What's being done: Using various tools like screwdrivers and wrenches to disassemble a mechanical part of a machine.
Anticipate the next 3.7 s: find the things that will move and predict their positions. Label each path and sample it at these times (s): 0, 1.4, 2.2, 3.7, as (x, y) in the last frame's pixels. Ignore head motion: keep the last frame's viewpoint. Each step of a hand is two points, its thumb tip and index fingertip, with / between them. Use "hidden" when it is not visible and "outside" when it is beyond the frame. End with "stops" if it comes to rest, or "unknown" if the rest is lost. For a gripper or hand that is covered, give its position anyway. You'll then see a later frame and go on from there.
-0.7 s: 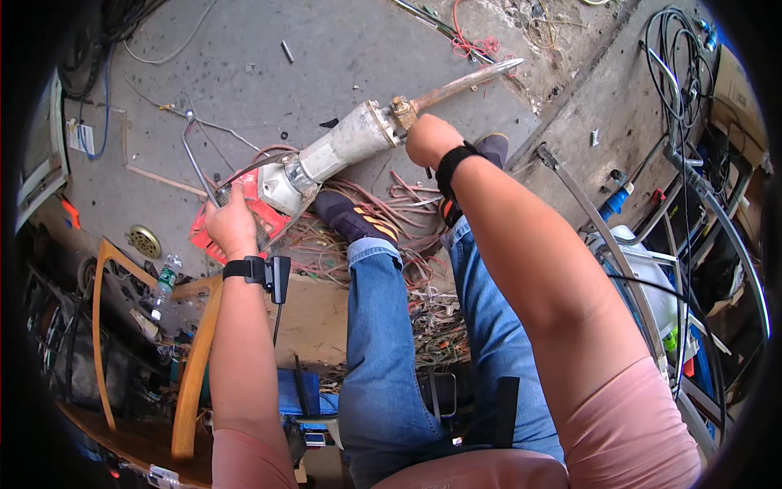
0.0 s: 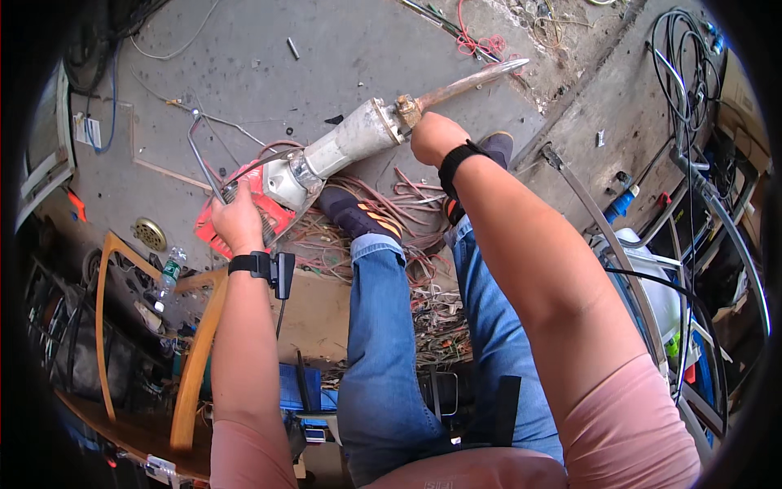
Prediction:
black hex key: hidden (419, 150) (432, 137) hidden
right hand: (424, 142)/(422, 140) (419, 164)/(426, 166) (433, 155)/(430, 168) (416, 124)/(421, 133)

